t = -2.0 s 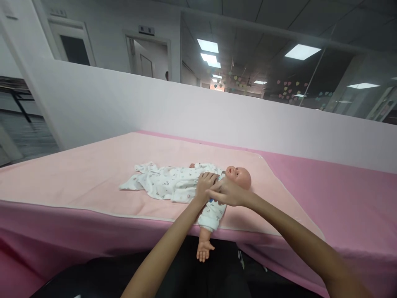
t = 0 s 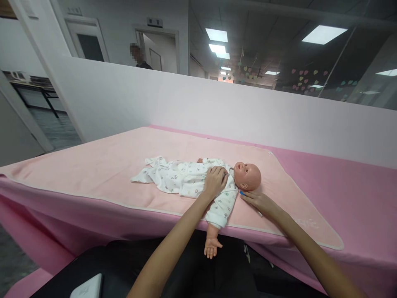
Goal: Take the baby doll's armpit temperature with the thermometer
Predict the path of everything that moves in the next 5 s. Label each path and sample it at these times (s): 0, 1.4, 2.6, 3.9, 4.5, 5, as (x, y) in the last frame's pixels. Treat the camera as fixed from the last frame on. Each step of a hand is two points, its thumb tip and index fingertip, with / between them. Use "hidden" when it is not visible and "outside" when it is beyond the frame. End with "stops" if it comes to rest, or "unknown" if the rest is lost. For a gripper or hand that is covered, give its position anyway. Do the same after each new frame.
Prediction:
left hand: (227, 175)/(227, 174) (223, 172)/(225, 172) (215, 173)/(218, 170) (214, 174)/(215, 172) (207, 175)/(207, 172) (197, 174)/(199, 175)

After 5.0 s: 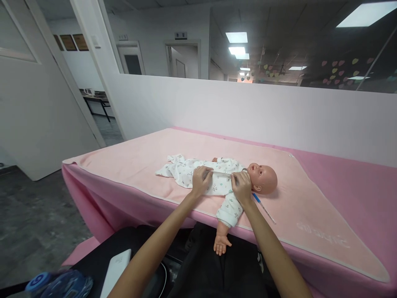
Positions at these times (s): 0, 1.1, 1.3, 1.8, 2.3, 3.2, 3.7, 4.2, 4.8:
glass thermometer with blue tip: (264, 208) (264, 208) (264, 208) (263, 207) (263, 206) (238, 163) hidden hidden hidden
doll's white printed onesie: (202, 177) (202, 176) (204, 177) (205, 176) (204, 176) (214, 178) (213, 178) (214, 179) (211, 177)
left hand: (211, 172)/(213, 172) (207, 169)/(210, 166) (210, 162)/(215, 159) (232, 178)/(234, 174) (229, 164)/(228, 169) (228, 148)/(232, 148) (229, 149)/(234, 149) (229, 150)/(233, 150) (224, 155)/(230, 156)
right hand: (234, 176)/(231, 176) (233, 175)/(230, 176) (235, 174)/(234, 169) (257, 192)/(255, 191) (268, 212)/(267, 213) (243, 163)/(241, 166) unknown

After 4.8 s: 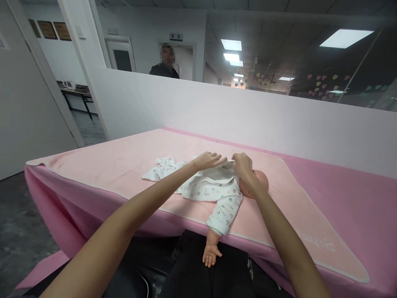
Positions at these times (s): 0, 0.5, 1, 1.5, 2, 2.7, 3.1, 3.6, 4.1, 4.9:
left hand: (217, 159)/(223, 160) (198, 178)/(194, 180) (220, 151)/(220, 153) (219, 164)/(216, 165) (218, 165)/(213, 167) (219, 165)/(213, 168) (219, 165)/(213, 168) (219, 164)/(213, 168) (214, 158)/(214, 156) (232, 164)/(228, 170)
right hand: (236, 161)/(233, 161) (237, 178)/(233, 182) (255, 168)/(253, 168) (258, 169)/(255, 170) unknown

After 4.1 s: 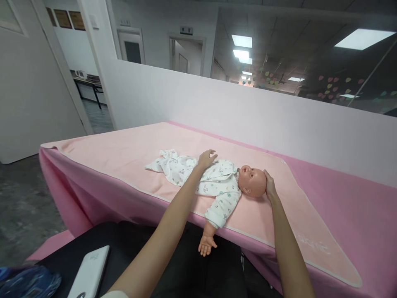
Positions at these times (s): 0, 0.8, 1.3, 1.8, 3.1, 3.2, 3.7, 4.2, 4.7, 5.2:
glass thermometer with blue tip: hidden hidden hidden hidden (255, 150) (257, 142) (264, 144) (260, 210) (257, 209) (257, 209)
doll's white printed onesie: (203, 179) (206, 179) (203, 178) (200, 177) (196, 173) stops
left hand: (216, 154)/(215, 153) (233, 162)/(228, 167) unknown
right hand: (264, 169)/(253, 172) (263, 169)/(255, 172) (252, 166)/(247, 166) (231, 165)/(230, 165) (271, 144)/(271, 149) (280, 141)/(279, 143) (293, 152)/(290, 151) (275, 215)/(272, 217) (236, 179)/(231, 176) (233, 177)/(229, 171)

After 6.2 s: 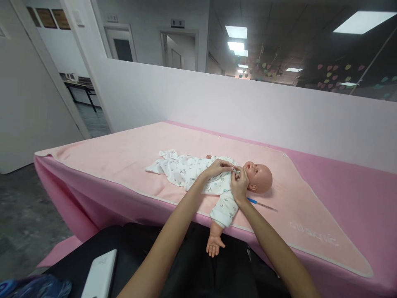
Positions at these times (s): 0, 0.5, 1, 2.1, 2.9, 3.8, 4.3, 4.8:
left hand: (234, 170)/(236, 169) (234, 167)/(236, 167) (235, 170)/(237, 167) (221, 174)/(222, 168) (221, 178)/(221, 174) stops
right hand: (235, 171)/(233, 168) (235, 174)/(232, 167) (237, 170)/(234, 167) (237, 170)/(233, 167) (226, 175)/(222, 175) stops

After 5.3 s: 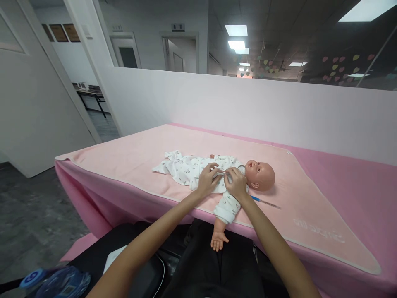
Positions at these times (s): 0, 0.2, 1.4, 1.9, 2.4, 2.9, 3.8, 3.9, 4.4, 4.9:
left hand: (221, 174)/(222, 173) (221, 175)/(223, 172) (222, 174)/(222, 172) (222, 174)/(223, 172) (221, 174)/(222, 173) (221, 173)/(222, 175) (213, 174)/(215, 169) (210, 173)/(212, 168) stops
right hand: (227, 175)/(224, 174) (227, 174)/(224, 174) (226, 173)/(224, 174) (226, 174)/(224, 174) (227, 172)/(224, 174) (227, 173)/(224, 174) (231, 171)/(228, 171) (231, 173)/(227, 171) (213, 171)/(213, 171) (216, 176)/(215, 173)

